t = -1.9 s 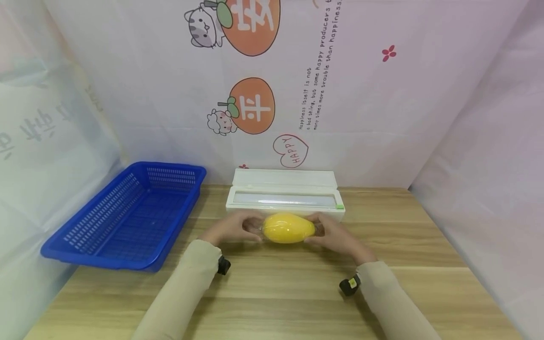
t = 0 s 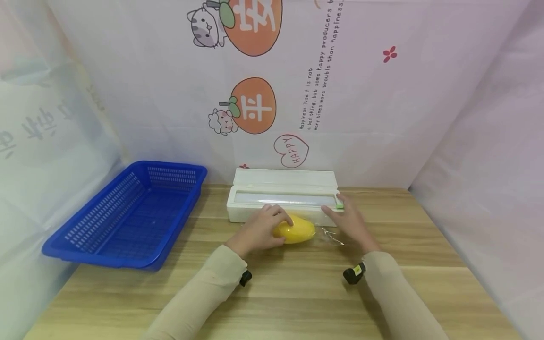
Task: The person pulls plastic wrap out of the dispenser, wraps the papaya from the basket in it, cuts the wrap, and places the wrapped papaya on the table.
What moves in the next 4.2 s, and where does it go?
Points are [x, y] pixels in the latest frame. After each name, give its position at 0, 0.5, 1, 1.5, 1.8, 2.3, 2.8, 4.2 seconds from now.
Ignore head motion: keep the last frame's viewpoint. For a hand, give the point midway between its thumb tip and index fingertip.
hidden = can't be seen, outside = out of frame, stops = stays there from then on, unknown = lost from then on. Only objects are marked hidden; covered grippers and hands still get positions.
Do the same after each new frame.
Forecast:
left hand: [293, 233] [299, 227] [339, 208] [348, 208] [342, 209] [340, 207] [336, 209] [321, 208]

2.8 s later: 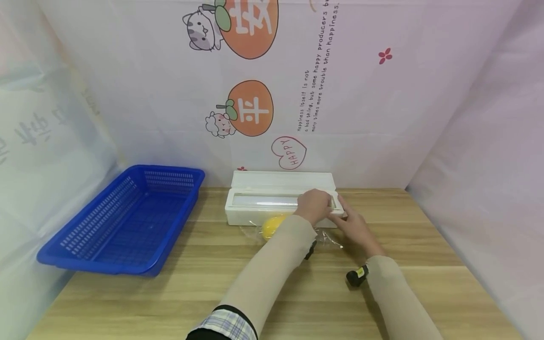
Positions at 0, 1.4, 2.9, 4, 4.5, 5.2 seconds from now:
green slide cutter: hidden hidden [284, 207] [255, 207] [251, 206] [237, 206]
left hand: [334, 210] [319, 209] [290, 209] [262, 208] [257, 207] [242, 207]

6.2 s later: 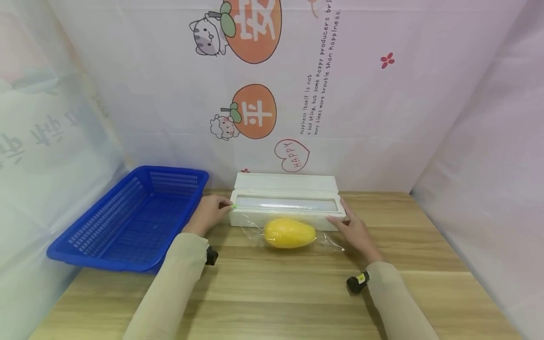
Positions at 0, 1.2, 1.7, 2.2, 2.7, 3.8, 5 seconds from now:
yellow papaya: [289, 232] [290, 232] [291, 241] [292, 251] [293, 260] stops
clear plastic wrap sheet: [291, 232] [289, 231] [291, 237] [291, 248] [293, 257] [295, 258] [296, 264]
left hand: [238, 206] [281, 233] [281, 243] [282, 254] [282, 260] [274, 257] [291, 249]
right hand: [341, 207] [307, 237] [309, 243] [311, 253] [313, 264] [319, 248] [307, 248]

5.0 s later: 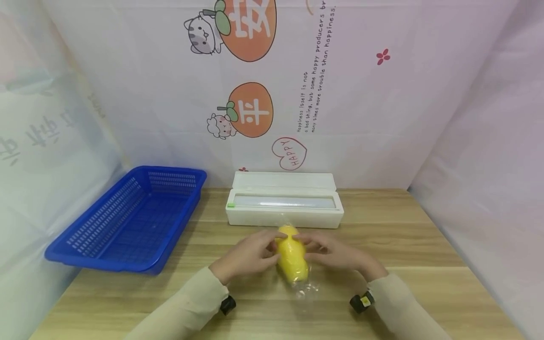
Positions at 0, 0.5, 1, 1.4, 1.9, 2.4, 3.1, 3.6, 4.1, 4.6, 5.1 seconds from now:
clear plastic wrap sheet: [294, 262] [290, 262] [291, 260] [289, 253] [288, 251] [287, 249] [287, 249] [287, 249] [287, 251] stops
left hand: [289, 246] [282, 265] [292, 278] [288, 270] [294, 262] [295, 260] [293, 262] [280, 237] [289, 228] [293, 226] [296, 223]
right hand: [305, 245] [298, 248] [298, 244] [298, 243] [296, 257] [291, 255] [292, 250] [294, 243] [294, 247] stops

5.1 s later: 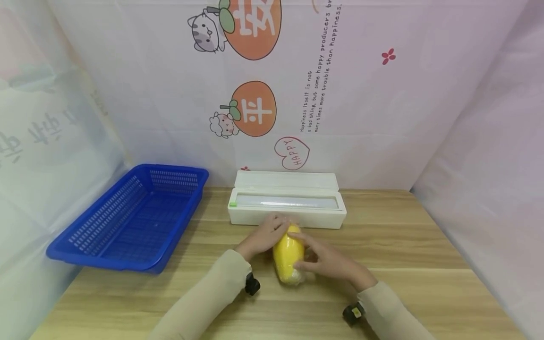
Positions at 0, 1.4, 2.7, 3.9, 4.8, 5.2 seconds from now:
left hand: [299, 224] [294, 239] [298, 242] [289, 238] [284, 239] [283, 238]
right hand: [297, 249] [300, 244] [309, 228] [302, 247] [304, 238] [305, 236]

